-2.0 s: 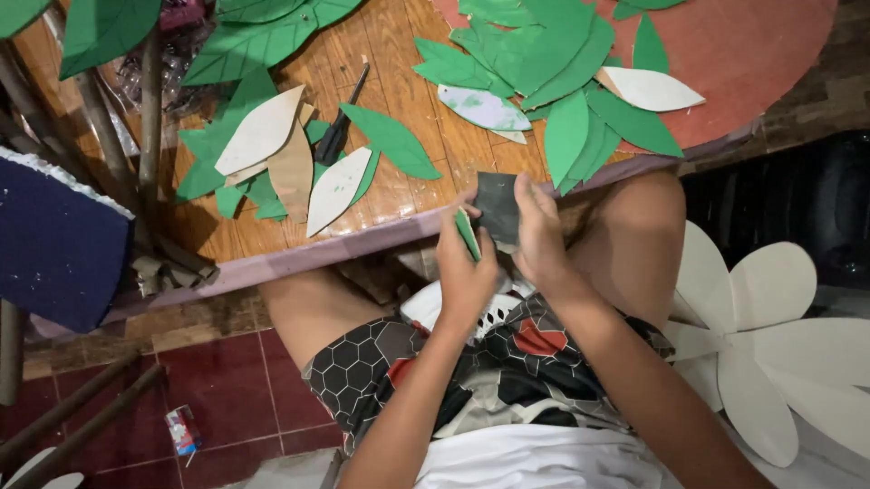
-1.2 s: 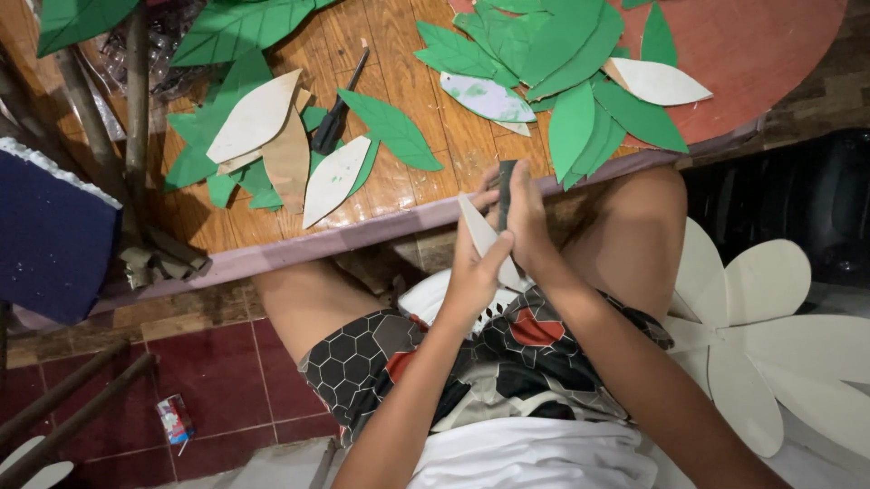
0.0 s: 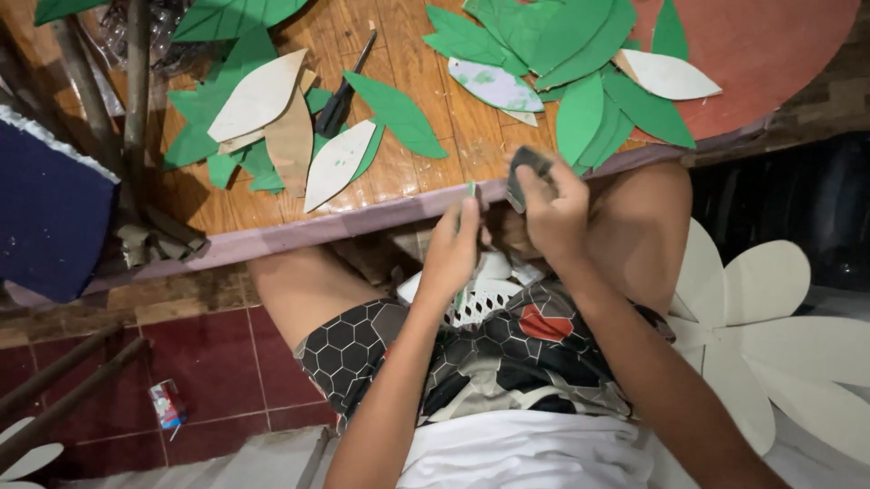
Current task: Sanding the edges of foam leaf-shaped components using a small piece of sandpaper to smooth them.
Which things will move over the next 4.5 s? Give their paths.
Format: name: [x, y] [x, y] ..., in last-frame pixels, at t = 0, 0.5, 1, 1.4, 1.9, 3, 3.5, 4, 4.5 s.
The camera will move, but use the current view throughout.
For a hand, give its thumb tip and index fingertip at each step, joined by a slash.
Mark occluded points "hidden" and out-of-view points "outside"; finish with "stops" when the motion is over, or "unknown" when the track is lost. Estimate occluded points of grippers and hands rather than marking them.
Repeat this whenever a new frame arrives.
green and white foam leaf: [470, 234] [461, 263] [464, 261] [473, 255] [456, 263] [489, 244] [492, 231] [478, 235] [469, 245]
dark gray sandpaper piece: [526, 177] [488, 191] [483, 205] [495, 180] [474, 201] [522, 158] [513, 182] [514, 182] [486, 201]
left hand: [469, 200]/[492, 222] [469, 209]/[484, 227] [472, 202]/[484, 227] [481, 205]/[483, 230] [465, 213]/[474, 215] [497, 190]/[508, 220] [485, 191]/[503, 190] [470, 195]/[475, 166] [477, 193]/[483, 224]
right hand: [517, 165]/[518, 156] [496, 205]/[475, 197] [502, 222]/[465, 214] [512, 186]/[479, 177] [468, 239]/[457, 230] [547, 157]/[517, 142] [512, 179]/[515, 158] [514, 170]/[510, 146] [502, 193]/[486, 187]

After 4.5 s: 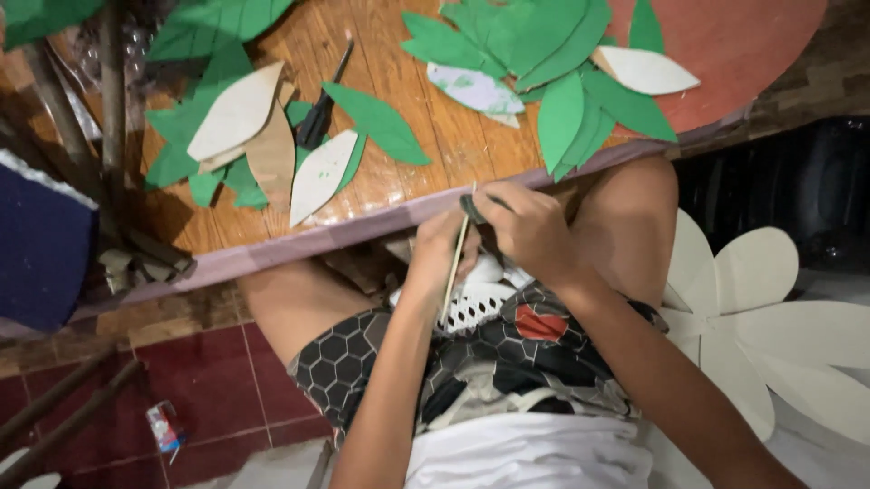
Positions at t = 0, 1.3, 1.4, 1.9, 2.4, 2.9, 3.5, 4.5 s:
green and white foam leaf: [457, 254] [462, 251] [463, 245] [463, 244] [473, 247] [473, 253] [474, 239] [449, 241]
dark gray sandpaper piece: [472, 209] [489, 208] [487, 203] [478, 217] [489, 197] [482, 209] [487, 189] [466, 213]
left hand: [462, 202]/[470, 232] [457, 205]/[463, 243] [459, 202]/[467, 245] [456, 204]/[463, 240] [468, 211]/[470, 249] [470, 219]/[473, 253] [467, 208]/[477, 236] [447, 194]/[457, 223]
right hand: [487, 200]/[471, 195] [481, 201]/[491, 206] [483, 196]/[490, 206] [474, 202]/[475, 212] [493, 173]/[488, 188] [491, 215]/[484, 194] [493, 175]/[483, 187] [459, 204]/[456, 215]

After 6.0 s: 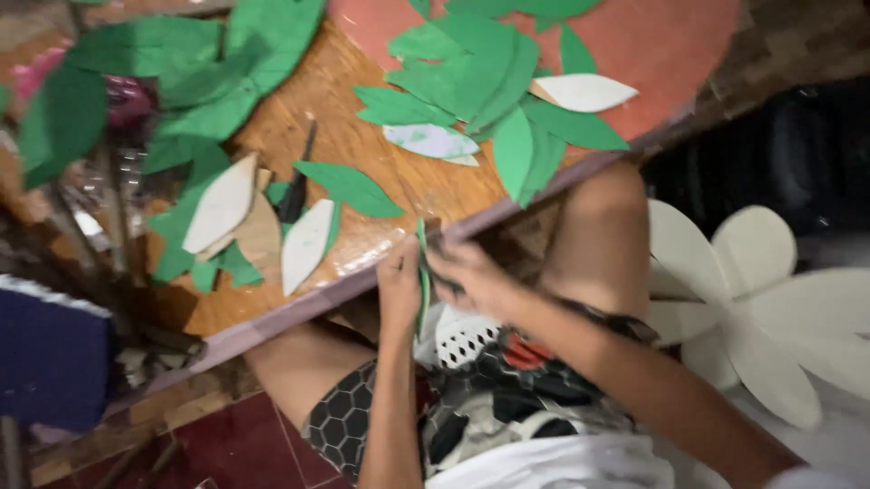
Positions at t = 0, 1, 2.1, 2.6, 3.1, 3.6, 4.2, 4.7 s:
green and white foam leaf: [424, 278] [420, 283] [433, 272] [425, 272] [423, 281] [418, 267] [415, 256] [418, 260]
dark gray sandpaper piece: [438, 261] [467, 236] [447, 257] [428, 284] [429, 252] [433, 285] [428, 301] [419, 295]
left hand: [414, 238]/[428, 258] [411, 245]/[422, 216] [417, 244]/[431, 250] [410, 242]/[426, 228] [410, 238]/[428, 247] [401, 233]/[425, 225] [397, 228]/[421, 230] [403, 235]/[421, 217]
right hand: [426, 252]/[429, 265] [462, 211]/[465, 228] [439, 240]/[455, 261] [418, 276]/[439, 296] [415, 248]/[435, 276] [416, 275]/[438, 297] [410, 297]/[440, 320] [410, 278]/[443, 304]

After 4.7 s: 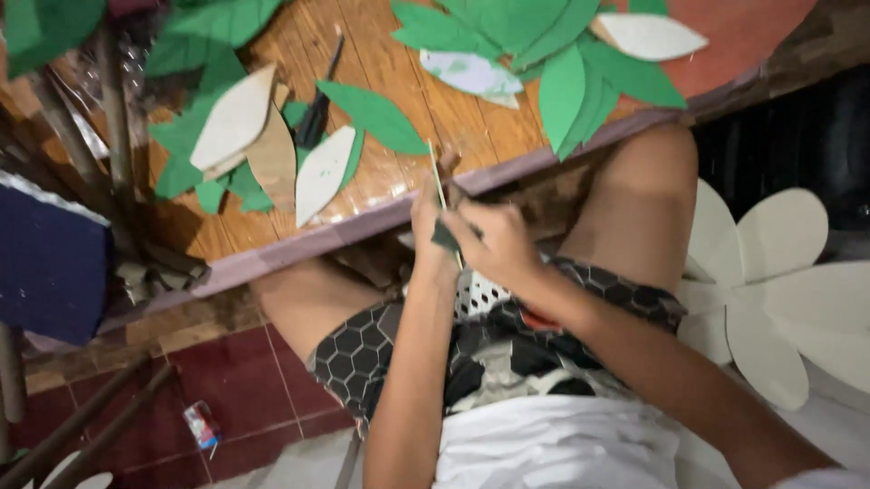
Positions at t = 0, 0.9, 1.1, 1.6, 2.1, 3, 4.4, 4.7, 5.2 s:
green and white foam leaf: [443, 201] [440, 188] [423, 181] [430, 184] [422, 172] [417, 176] [425, 159] [426, 169] [453, 176]
dark gray sandpaper piece: [451, 234] [455, 192] [472, 224] [467, 227] [464, 227] [459, 227] [465, 192] [459, 193] [469, 181]
left hand: [430, 172]/[451, 154] [415, 162]/[427, 140] [389, 161]/[401, 136] [398, 170]/[412, 144] [391, 160]/[399, 132] [380, 157]/[392, 135] [411, 133]/[415, 111] [426, 142]/[431, 122] [428, 151]/[458, 179]
right hand: [444, 214]/[475, 246] [459, 172]/[478, 207] [486, 204]/[494, 248] [474, 195]/[489, 239] [468, 197]/[489, 243] [462, 207]/[478, 242] [473, 167]/[477, 208] [468, 171]/[475, 210] [478, 162]/[469, 195]

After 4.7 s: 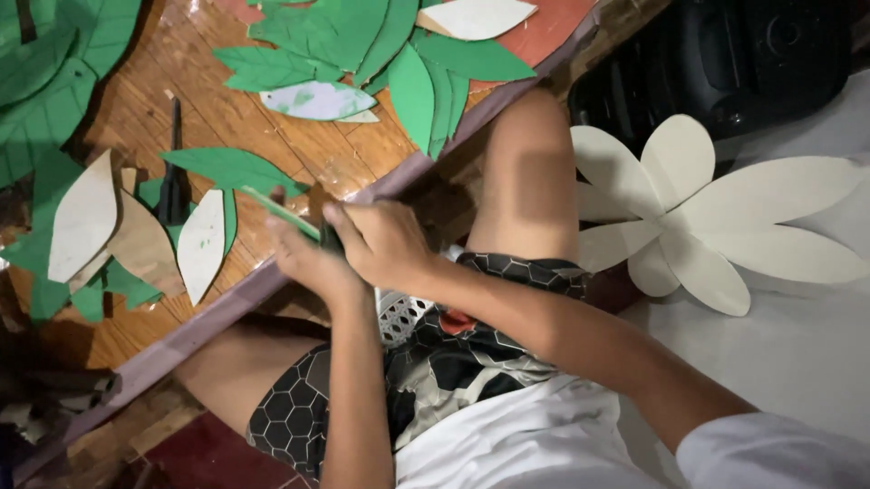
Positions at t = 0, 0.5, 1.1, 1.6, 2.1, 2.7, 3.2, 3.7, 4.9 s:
green and white foam leaf: [291, 220] [321, 217] [340, 226] [329, 223] [340, 215] [342, 214] [353, 223] [354, 207] [359, 218]
dark gray sandpaper piece: [332, 234] [347, 212] [403, 167] [377, 169] [382, 164] [382, 164] [375, 150] [377, 146] [342, 194]
left hand: [274, 197]/[280, 168] [283, 203]/[329, 217] [327, 213]/[327, 190] [310, 211]/[317, 195] [331, 207]/[337, 200] [328, 209]/[338, 208] [341, 209]/[351, 222] [356, 211]/[361, 225] [351, 210]/[359, 196]
right hand: [329, 210]/[357, 242] [346, 191]/[354, 224] [377, 157]/[393, 156] [349, 178]/[361, 177] [365, 159]/[365, 158] [370, 166]/[386, 149] [372, 160]/[371, 142] [367, 177]/[390, 143] [369, 194]/[350, 199]

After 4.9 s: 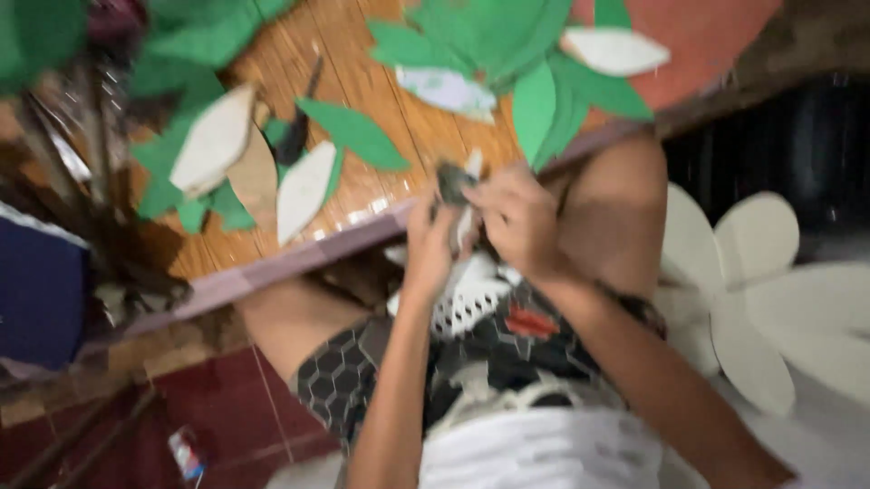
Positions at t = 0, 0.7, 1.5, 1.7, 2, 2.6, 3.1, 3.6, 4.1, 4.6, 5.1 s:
green and white foam leaf: [466, 211] [452, 220] [453, 218] [460, 220] [459, 221] [415, 199] [407, 207] [367, 202] [396, 208] [440, 208] [426, 205]
dark gray sandpaper piece: [455, 186] [551, 147] [465, 190] [486, 152] [502, 161] [460, 183] [449, 207] [445, 184] [454, 206] [474, 221] [466, 229]
left hand: [465, 200]/[470, 192] [434, 198]/[449, 206] [441, 195]/[466, 221] [448, 202]/[472, 217] [450, 189]/[458, 190] [442, 200]/[438, 179] [426, 200]/[434, 206] [396, 191]/[393, 191] [424, 202]/[410, 201] [447, 208]/[445, 198] [441, 192]/[452, 203]
right hand: [477, 194]/[462, 192] [543, 153]/[562, 135] [479, 197]/[470, 191] [483, 158]/[495, 156] [513, 149]/[509, 143] [460, 196]/[471, 162] [452, 196]/[482, 160] [496, 169]/[493, 167] [471, 181]/[464, 177] [460, 198]/[459, 193] [453, 195]/[452, 199]

